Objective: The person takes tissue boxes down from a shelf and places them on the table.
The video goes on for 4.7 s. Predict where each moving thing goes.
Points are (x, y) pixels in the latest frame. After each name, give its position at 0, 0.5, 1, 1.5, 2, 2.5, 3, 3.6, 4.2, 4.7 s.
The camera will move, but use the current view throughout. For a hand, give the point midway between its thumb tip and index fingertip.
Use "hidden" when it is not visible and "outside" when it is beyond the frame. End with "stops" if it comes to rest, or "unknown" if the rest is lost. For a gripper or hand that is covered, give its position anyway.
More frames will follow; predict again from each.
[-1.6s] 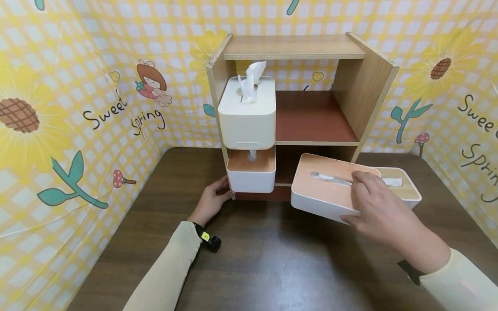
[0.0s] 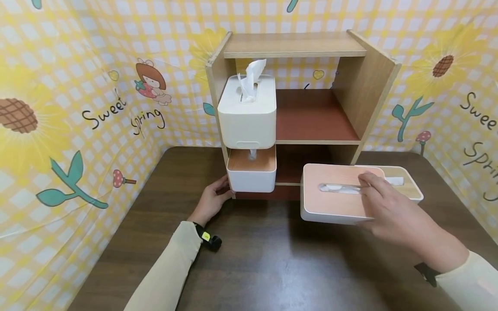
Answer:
white tissue box with pinkish wooden lid: (342, 194) (346, 195) (350, 199) (354, 202) (361, 206) (368, 210) (373, 213) (378, 215) (383, 217) (387, 221)
right hand: (348, 203) (353, 207) (358, 210) (363, 214) (370, 220) (380, 227) (382, 228) (388, 230) (392, 233) (397, 237)

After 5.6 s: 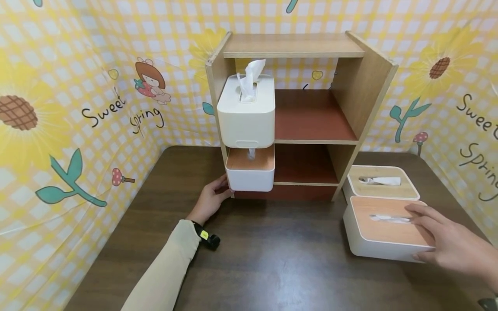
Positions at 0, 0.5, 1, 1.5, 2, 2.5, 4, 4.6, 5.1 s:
white tissue box with pinkish wooden lid: (389, 225) (392, 228) (395, 230) (398, 232) stops
right hand: (399, 241) (402, 242) (406, 242) (409, 242) (410, 244) stops

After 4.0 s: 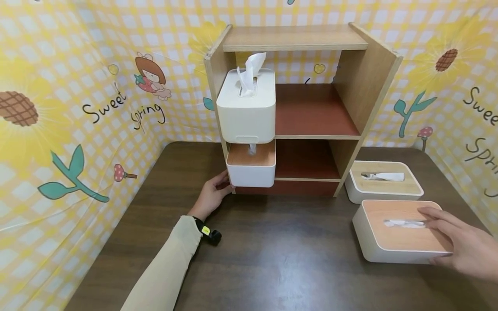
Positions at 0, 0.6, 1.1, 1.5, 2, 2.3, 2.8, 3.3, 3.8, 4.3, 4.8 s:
right hand: (414, 243) (415, 244) (416, 244) (415, 245) (413, 245) (410, 240) (407, 220) (396, 207) (387, 192) (392, 204) (392, 207)

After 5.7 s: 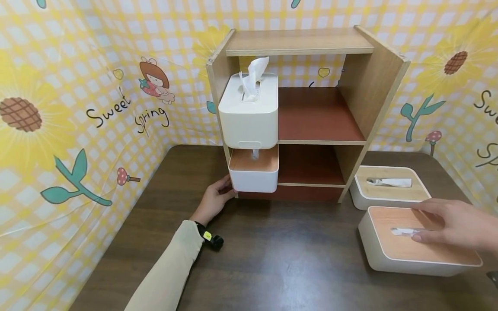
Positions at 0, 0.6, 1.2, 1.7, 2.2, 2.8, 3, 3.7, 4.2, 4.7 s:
right hand: (401, 218) (400, 214) (388, 191) (371, 167) (366, 146) (356, 138) (355, 135) (357, 128) (356, 129) (354, 134)

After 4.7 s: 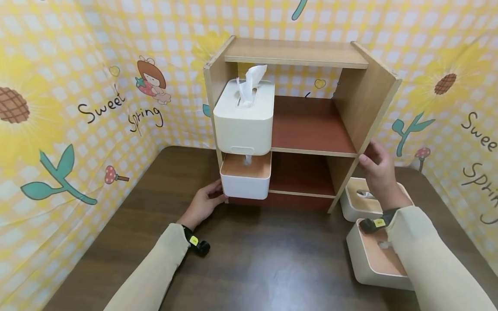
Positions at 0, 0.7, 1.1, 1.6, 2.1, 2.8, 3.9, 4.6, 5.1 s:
left hand: (219, 185) (218, 187) (218, 187) (216, 188) (209, 189) (197, 159) (215, 135) (220, 128) (230, 124)
right hand: (347, 145) (341, 152) (340, 154) (340, 152) (340, 153) (340, 155) stops

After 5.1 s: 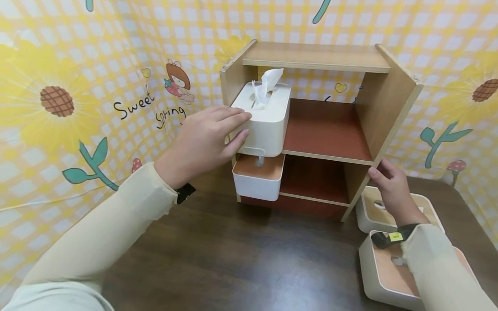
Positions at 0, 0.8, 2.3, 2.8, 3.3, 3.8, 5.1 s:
left hand: (242, 124) (254, 121) (266, 128) (270, 127) (267, 124) (270, 128) (264, 127)

